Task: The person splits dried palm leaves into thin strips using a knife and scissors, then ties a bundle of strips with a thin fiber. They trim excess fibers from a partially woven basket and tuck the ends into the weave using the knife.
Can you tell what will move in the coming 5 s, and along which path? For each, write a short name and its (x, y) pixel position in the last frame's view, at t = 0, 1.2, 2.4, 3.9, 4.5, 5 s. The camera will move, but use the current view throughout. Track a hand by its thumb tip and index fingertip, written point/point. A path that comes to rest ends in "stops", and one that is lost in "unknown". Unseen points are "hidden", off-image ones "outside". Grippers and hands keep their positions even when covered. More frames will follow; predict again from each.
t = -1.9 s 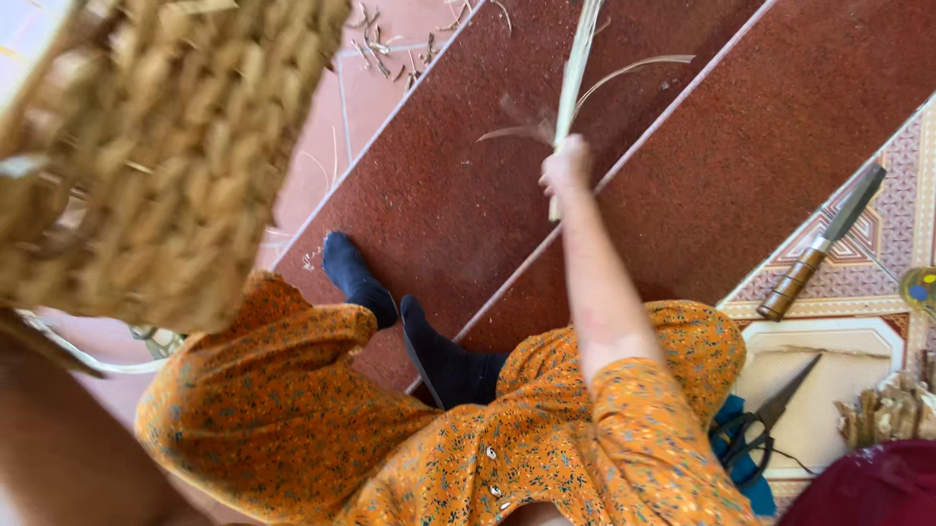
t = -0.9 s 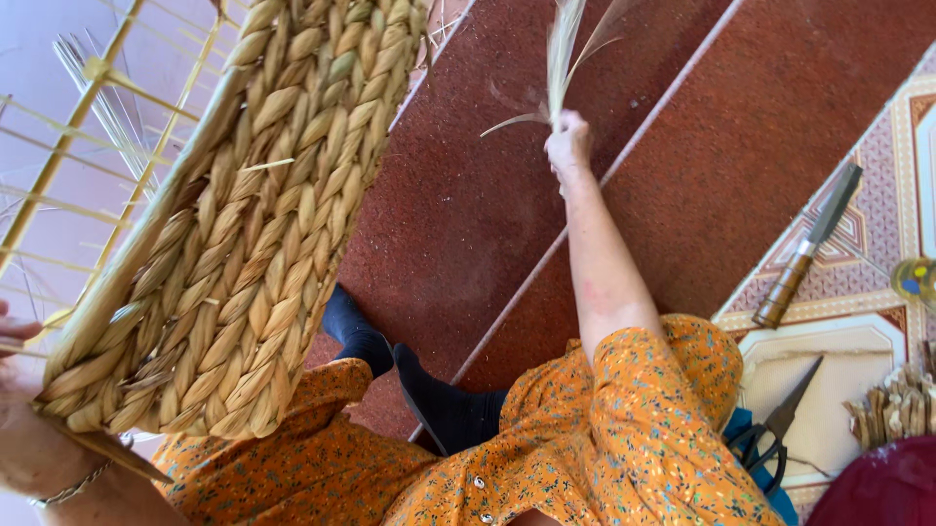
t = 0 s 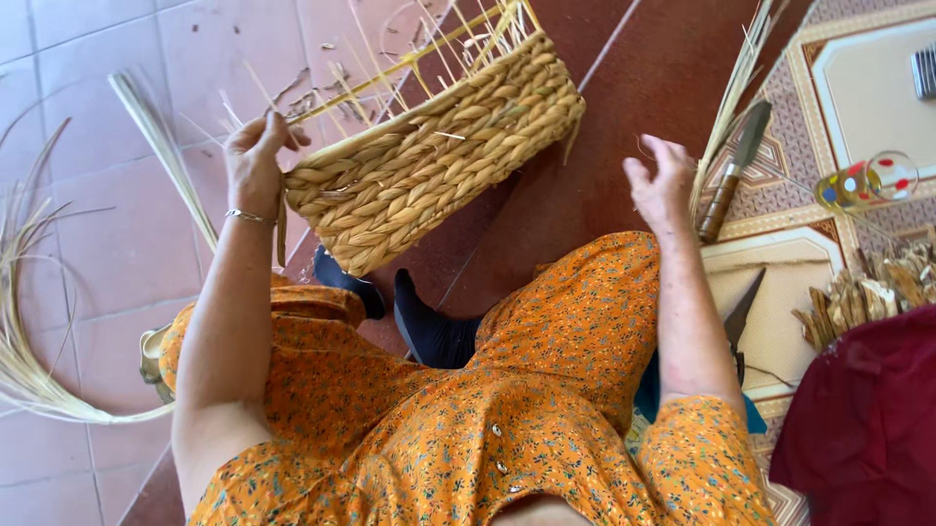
partially woven basket: (431, 146) (402, 170) (388, 190) (394, 177) (404, 165) (402, 167)
black-handled scissors: (736, 324) (736, 324) (726, 353) (643, 173) (604, 149) (582, 142)
short tan fiber offcut: hidden (538, 178) hidden (535, 203) (539, 205) (539, 214)
left hand: (277, 114)/(293, 141) (313, 232)/(271, 229) (498, 231)/(491, 215) (544, 210)/(550, 219) stops
right hand: (628, 160)/(647, 133) (531, 138)/(538, 116) (699, 379)/(728, 374) (689, 194)/(645, 190) (648, 164)/(606, 165) (625, 160)/(580, 161)

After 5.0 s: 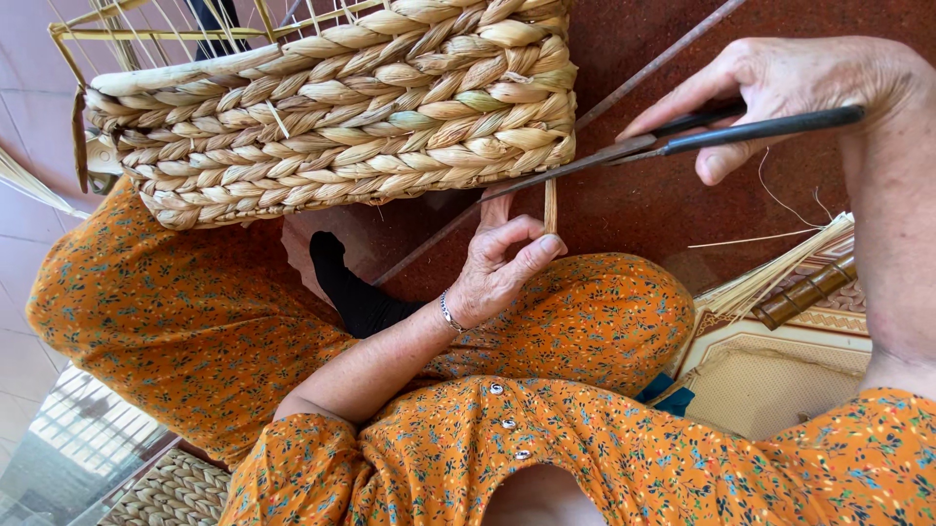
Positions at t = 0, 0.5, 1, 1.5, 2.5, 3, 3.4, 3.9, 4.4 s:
partially woven basket: (336, 110) (326, 112) (319, 103) (308, 94) (320, 85) (326, 81) (317, 96) (329, 94) (352, 67)
black-handled scissors: (658, 146) (657, 155) (722, 178) (646, 194) (577, 175) (453, 187) (394, 181) (367, 169) (445, 188)
short tan fiber offcut: (550, 206) (560, 211) (556, 238) stops
left hand: (553, 245)/(556, 249) (557, 254)/(556, 249) (497, 212)/(495, 204) (512, 12)/(513, 23) unknown
right hand: (714, 187)/(651, 137) (713, 183)/(658, 149) (713, 277)/(744, 151) (636, 237)/(697, 153) (592, 222)/(644, 133) (521, 229)/(538, 140) (478, 220)/(474, 130) (461, 201)/(453, 114) (511, 222)/(558, 143)

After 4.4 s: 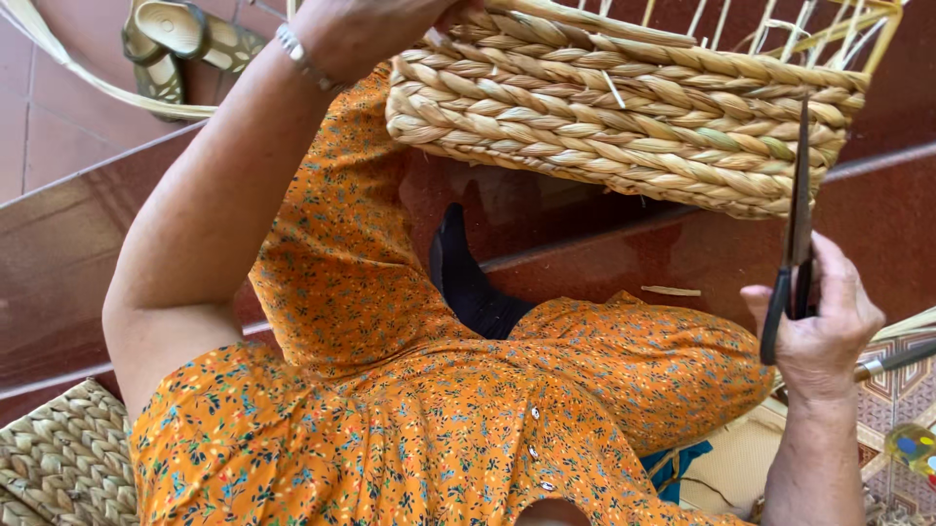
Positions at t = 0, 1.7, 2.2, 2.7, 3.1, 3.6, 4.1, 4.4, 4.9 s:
partially woven basket: (622, 110) hidden (583, 108) (564, 106) (576, 117) (570, 183) (567, 166) (584, 148) (557, 300)
black-handled scissors: (797, 248) (768, 227) (653, 405) (644, 405) (756, 469) outside (925, 137) outside outside
right hand: (734, 281)/(807, 241) (717, 256)/(743, 212) (633, 427)/(636, 384) (634, 437)/(627, 378) (698, 458)/(742, 426) outside (890, 125)/(929, 111) outside outside/(851, 480)

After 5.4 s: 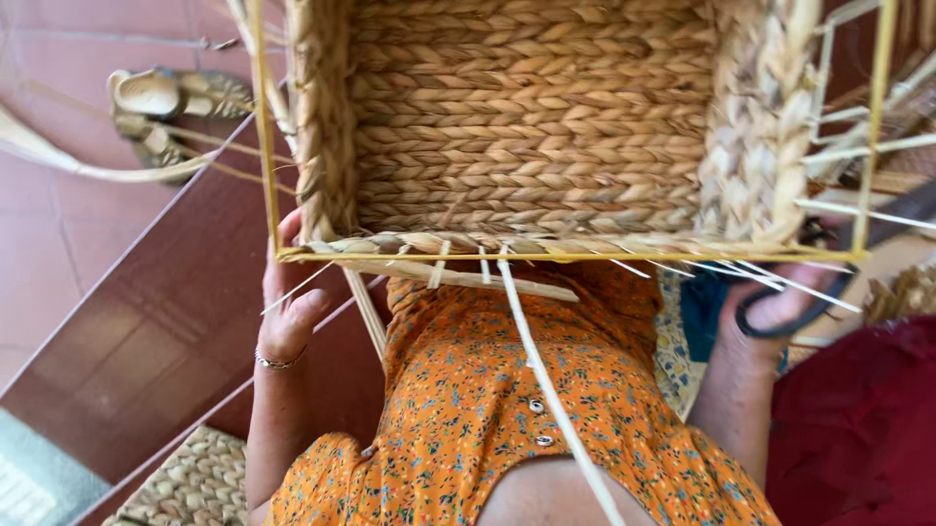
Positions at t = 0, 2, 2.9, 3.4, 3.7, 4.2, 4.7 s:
partially woven basket: (541, 124) (529, 98) (505, 80) (549, 86) (557, 81) (550, 83) (547, 86)
black-handled scissors: (841, 248) hidden (632, 171) (619, 187) (627, 178) (619, 192) (614, 182)
left hand: (314, 289)/(305, 213) (308, 183)/(273, 145) (389, 218)/(375, 196) (482, 141)/(478, 133) (469, 150)/(497, 127) (492, 151)/(517, 114) (482, 148)/(513, 105)

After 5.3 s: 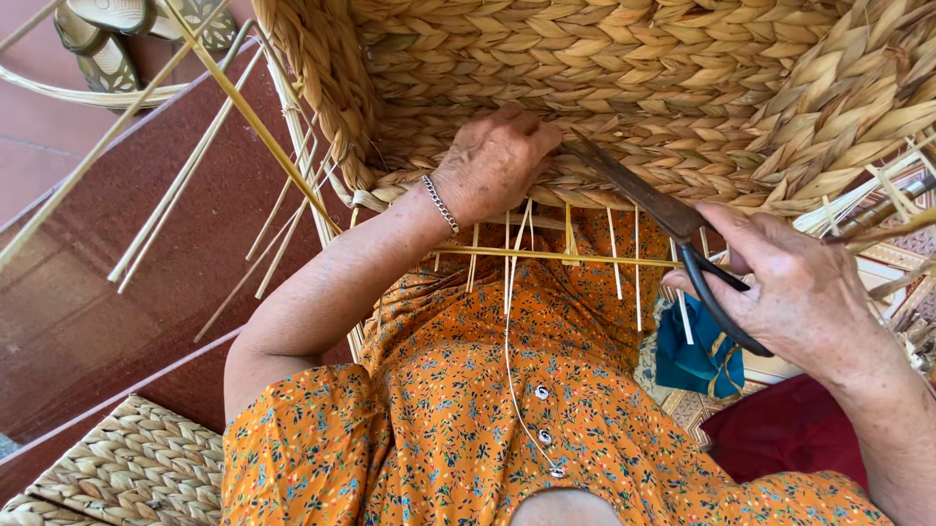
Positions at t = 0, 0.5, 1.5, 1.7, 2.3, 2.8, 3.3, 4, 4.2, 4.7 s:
partially woven basket: (578, 88) (571, 89) (573, 97) (564, 97) (557, 94) (551, 97) (547, 80) (541, 74) stops
black-handled scissors: (680, 222) (682, 237) (668, 244) (708, 236) (697, 229) (689, 239) (686, 232) (701, 236) (706, 231) (696, 217)
left hand: (534, 164)/(542, 148) (528, 161)/(549, 141) (535, 160)/(550, 139) (555, 178)/(561, 160) (540, 195)/(538, 192) (535, 181)/(536, 181) (570, 135)/(594, 112) (581, 142)/(591, 120) (578, 141)/(601, 106) (578, 146)/(612, 95)
right hand: (673, 286)/(700, 205) (692, 298)/(711, 220) (681, 291)/(695, 222) (699, 289)/(738, 225) (678, 285)/(729, 220) (671, 296)/(714, 228) (665, 283)/(716, 226) (694, 296)/(733, 218) (698, 292)/(740, 219) (673, 277)/(740, 207)

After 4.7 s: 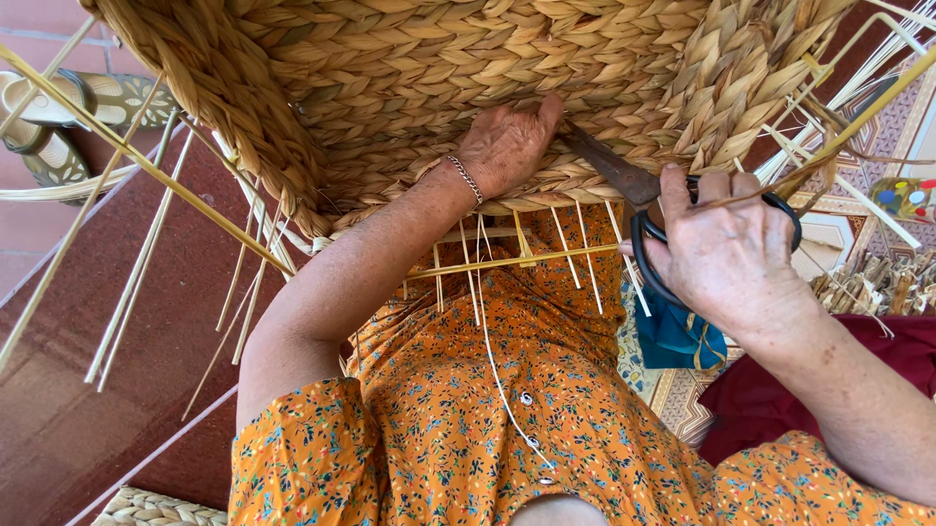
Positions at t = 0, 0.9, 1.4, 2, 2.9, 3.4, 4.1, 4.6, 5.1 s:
partially woven basket: (475, 80) (470, 78) (471, 80) (467, 78) (491, 83) (500, 83) stops
black-handled scissors: (641, 190) (641, 202) (635, 199) (609, 187) (585, 175) (534, 184) (528, 183) (531, 188) (528, 194)
left hand: (526, 147)/(547, 96) (521, 133)/(542, 100) (527, 131)/(532, 128) (525, 134)/(525, 131) (404, 155)/(394, 142) (400, 170)/(397, 152) (392, 170)/(401, 159) (408, 157)/(397, 156) (411, 153)/(406, 151)
right hand: (633, 249)/(677, 173) (637, 248)/(673, 193) (624, 247)/(658, 206) (604, 238)/(629, 167) (590, 235)/(597, 156) (557, 233)/(540, 165) (548, 235)/(533, 162) (554, 242)/(534, 167) (553, 239)/(537, 169)

